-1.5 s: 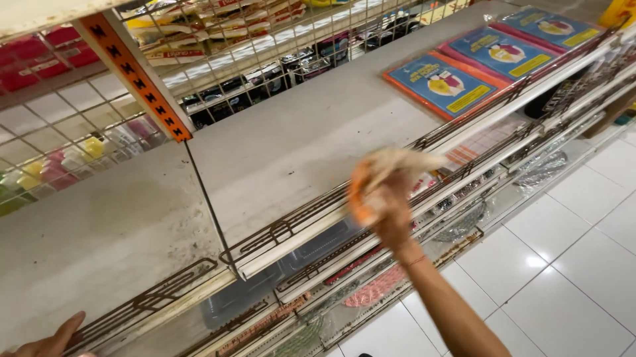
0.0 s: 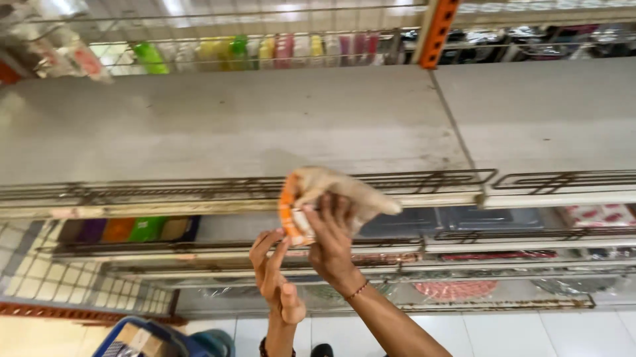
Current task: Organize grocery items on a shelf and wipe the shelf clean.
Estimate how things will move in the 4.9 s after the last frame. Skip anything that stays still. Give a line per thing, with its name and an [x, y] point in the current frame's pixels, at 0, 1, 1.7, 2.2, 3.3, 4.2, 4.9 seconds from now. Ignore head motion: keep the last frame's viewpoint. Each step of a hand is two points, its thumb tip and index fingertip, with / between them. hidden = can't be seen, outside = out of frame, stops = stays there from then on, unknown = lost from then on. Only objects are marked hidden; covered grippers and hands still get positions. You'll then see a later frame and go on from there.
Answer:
orange and white checked cloth: [328, 200] [362, 267] [374, 190] [228, 189] outside [110, 200] [460, 264]
left hand: [286, 283]/[289, 238] [336, 276]/[312, 250] [407, 199]/[363, 175] [258, 194]/[198, 172] outside [93, 181]/[74, 178] [468, 270]/[468, 241]
right hand: [321, 227]/[311, 203] [386, 263]/[392, 246] [432, 272]/[444, 250] [390, 269]/[393, 249] [294, 280]/[296, 262] [337, 300]/[336, 279] [444, 337]/[453, 294]

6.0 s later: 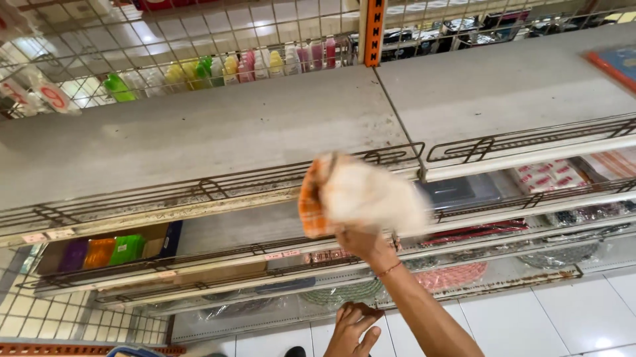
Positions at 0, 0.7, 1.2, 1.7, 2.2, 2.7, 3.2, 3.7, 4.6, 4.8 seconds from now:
orange and white checked cloth: [360, 196] [418, 200] [297, 300] [315, 334] [265, 353] outside outside outside outside outside
left hand: [378, 328]/[381, 314] [346, 316]/[348, 302] [271, 328]/[256, 312] outside/[282, 343] [203, 351]/[213, 350] outside/[169, 353] outside outside outside outside
right hand: [347, 201]/[350, 176] [391, 217]/[389, 195] [314, 314]/[298, 305] [303, 326]/[276, 321] [269, 307]/[261, 323] [201, 345]/[206, 348] outside outside outside outside

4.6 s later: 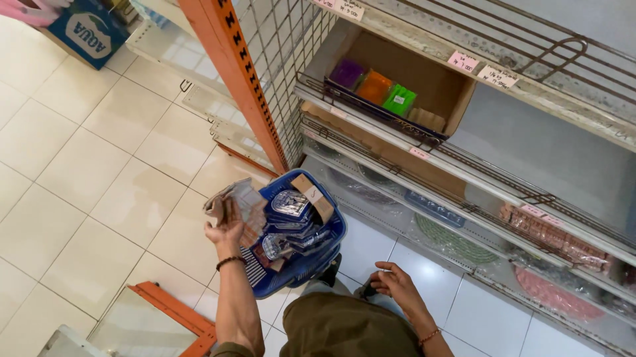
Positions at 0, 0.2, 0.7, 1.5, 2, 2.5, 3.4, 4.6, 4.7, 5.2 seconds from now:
orange and white checked cloth: [238, 206] [231, 204] [241, 220] [241, 220] [241, 220] [241, 220] hidden hidden hidden hidden
blue and white Rajawali packet: [290, 205] [290, 205] [290, 205] [289, 215] [350, 254] [442, 281] outside outside outside outside
left hand: [211, 213]/[223, 199] [217, 213]/[231, 211] [289, 206]/[290, 221] [286, 220]/[282, 228] [336, 262]/[333, 250] [423, 295]/[415, 268] outside outside outside outside
right hand: [382, 271]/[375, 266] [383, 276]/[379, 272] [382, 288]/[381, 281] [383, 281]/[380, 276] [391, 269]/[390, 261] [455, 303]/[458, 285] outside outside outside outside

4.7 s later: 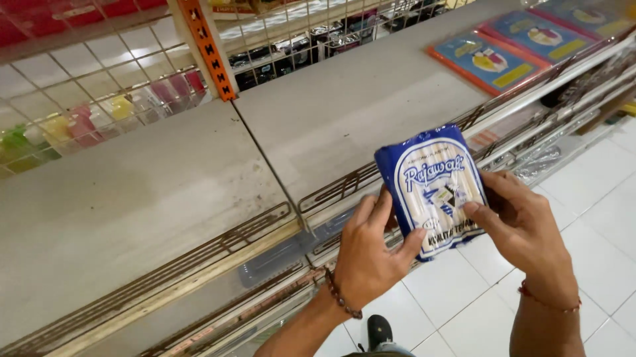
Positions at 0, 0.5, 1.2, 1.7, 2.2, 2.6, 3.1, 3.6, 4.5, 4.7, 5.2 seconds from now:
blue and white Rajawali packet: [435, 192] [494, 61] [454, 82] [451, 81] [452, 81] [454, 79] [468, 83] stops
left hand: [424, 233]/[399, 190] [490, 83]/[457, 82] [457, 94]/[431, 94] [459, 93]/[435, 94] [459, 92]/[435, 94] [462, 92]/[437, 96] [466, 73]/[441, 77] [435, 228]/[424, 204] outside outside outside
right hand: [468, 205]/[468, 180] [518, 71]/[516, 57] [472, 86]/[473, 82] [470, 84]/[471, 81] [472, 81]/[470, 75] [474, 80]/[471, 75] [493, 64]/[488, 52] [473, 187]/[466, 178] outside outside outside

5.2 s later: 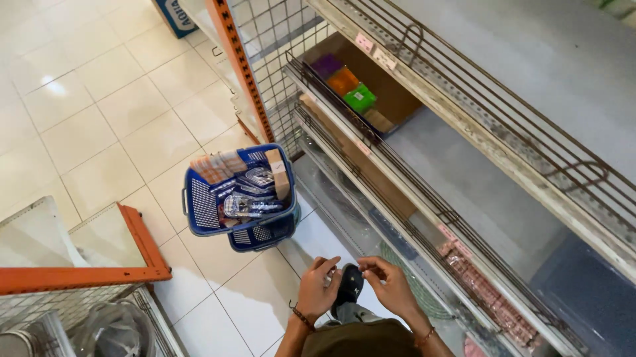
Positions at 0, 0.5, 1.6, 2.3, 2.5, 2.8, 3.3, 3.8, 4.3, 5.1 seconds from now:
blue and white Rajawali packet: [258, 179] [258, 179] [274, 184] [272, 194] [274, 198] [281, 205] [326, 225] [419, 320] outside outside
left hand: [338, 272]/[340, 259] [310, 220]/[310, 210] [274, 180]/[270, 188] [256, 187]/[252, 188] [255, 193]/[250, 187] [266, 199]/[267, 191] [309, 226]/[313, 204] [399, 330]/[420, 298] outside outside
right hand: [366, 271]/[359, 261] [320, 225]/[313, 218] [278, 199]/[279, 198] [281, 189]/[283, 189] [284, 192]/[286, 192] [290, 200]/[289, 201] [331, 236]/[334, 232] outside outside outside

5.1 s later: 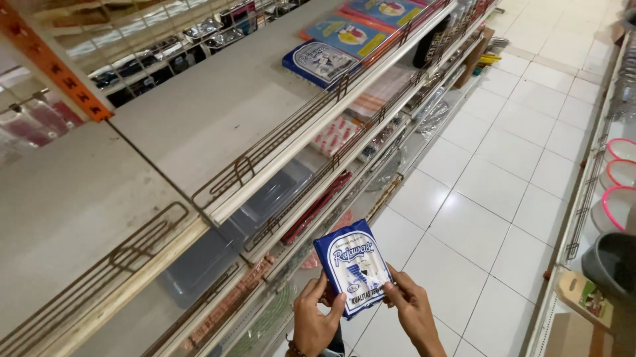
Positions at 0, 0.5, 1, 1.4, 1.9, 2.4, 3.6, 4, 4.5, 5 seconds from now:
blue and white Rajawali packet: [355, 268] [371, 204] [368, 118] [326, 51] [305, 66] [302, 65] [312, 61] [306, 56] [306, 56] hidden
left hand: [342, 294]/[328, 266] [359, 211]/[335, 180] [374, 111]/[344, 90] [349, 42]/[335, 47] [323, 54]/[310, 67] [323, 60]/[306, 71] [331, 44]/[307, 42] [364, 132]/[369, 113] [350, 300]/[342, 290] outside
right hand: [386, 283]/[382, 267] [400, 204]/[398, 188] [407, 103]/[401, 85] [380, 33]/[375, 21] [354, 38]/[360, 40] [354, 39]/[349, 25] [407, 40]/[402, 28] [390, 171]/[383, 170] [348, 260]/[341, 263] outside

